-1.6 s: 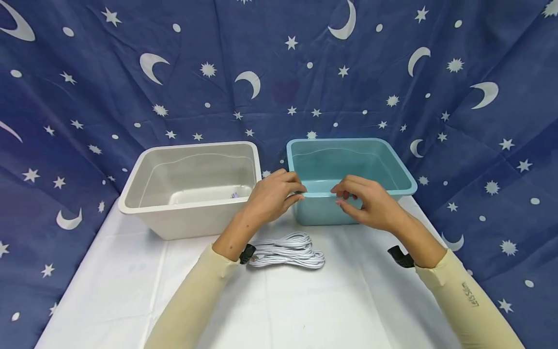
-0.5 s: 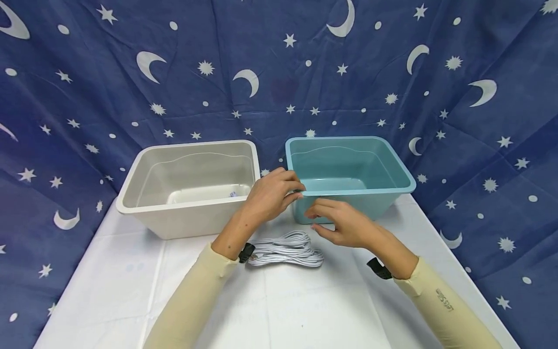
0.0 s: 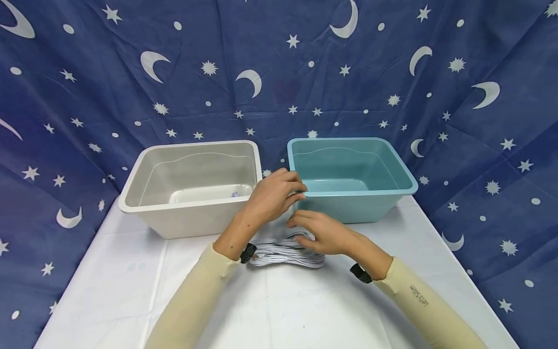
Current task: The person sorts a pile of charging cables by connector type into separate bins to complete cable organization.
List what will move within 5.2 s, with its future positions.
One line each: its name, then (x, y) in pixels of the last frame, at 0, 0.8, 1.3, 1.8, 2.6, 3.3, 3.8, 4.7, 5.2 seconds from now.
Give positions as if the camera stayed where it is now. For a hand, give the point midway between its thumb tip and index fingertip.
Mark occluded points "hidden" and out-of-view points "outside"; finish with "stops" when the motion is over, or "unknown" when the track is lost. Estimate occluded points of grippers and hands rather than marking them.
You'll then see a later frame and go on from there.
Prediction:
coiled white charging cable: (282, 240) (282, 240) (282, 240) (282, 241) (285, 240) (287, 238) (293, 237) (306, 218) (317, 200)
right hand: (290, 235) (276, 239) (274, 241) (277, 242) (284, 237) (292, 235) (299, 233) (317, 216) (329, 198)

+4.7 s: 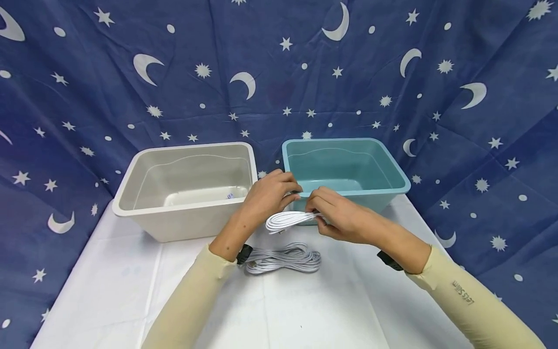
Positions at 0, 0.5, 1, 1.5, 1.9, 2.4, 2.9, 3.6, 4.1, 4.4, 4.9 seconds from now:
coiled white charging cable: (301, 218) (311, 200) (325, 180) (332, 173) (328, 181) (324, 192) stops
right hand: (312, 215) (324, 198) (337, 181) (342, 173) (338, 176) (330, 185) (326, 195) (313, 216) (297, 231) (289, 239) (272, 253)

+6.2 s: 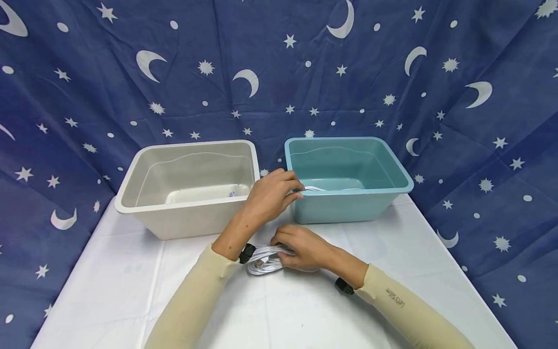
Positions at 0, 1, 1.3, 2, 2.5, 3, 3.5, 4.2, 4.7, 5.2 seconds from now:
coiled white charging cable: (284, 252) (291, 245) (296, 242) (315, 232) (330, 211) (338, 189) (337, 186) (328, 183) stops
right hand: (275, 251) (291, 242) (298, 240) (317, 230) (336, 210) (346, 188) (348, 179) (338, 198) (327, 213) (313, 227)

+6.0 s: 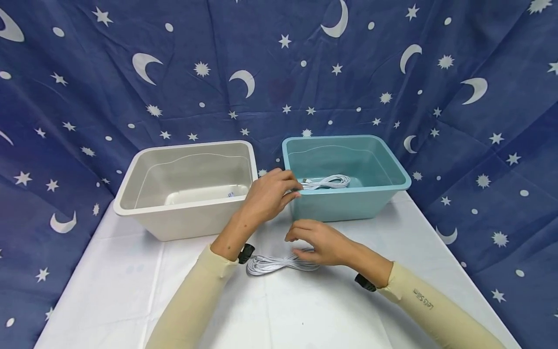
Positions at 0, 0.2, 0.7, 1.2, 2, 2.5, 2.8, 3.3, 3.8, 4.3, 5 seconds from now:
coiled white charging cable: (283, 263) (283, 263) (283, 263) (284, 262) (286, 262) (293, 259) (298, 256) (305, 251) (316, 236) (326, 218) (334, 188)
right hand: (290, 248) (285, 253) (277, 259) (278, 263) (284, 263) (291, 259) (297, 255) (304, 249) (319, 234) (333, 217) (342, 188)

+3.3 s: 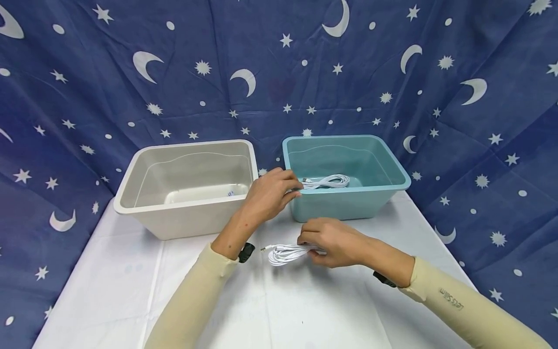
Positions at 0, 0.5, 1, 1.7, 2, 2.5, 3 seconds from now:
coiled white charging cable: (305, 250) (317, 235) (327, 217) (335, 187) (336, 182) (334, 183) (330, 184)
right hand: (305, 248) (319, 233) (334, 216) (343, 188) (343, 181) (345, 181) (346, 192)

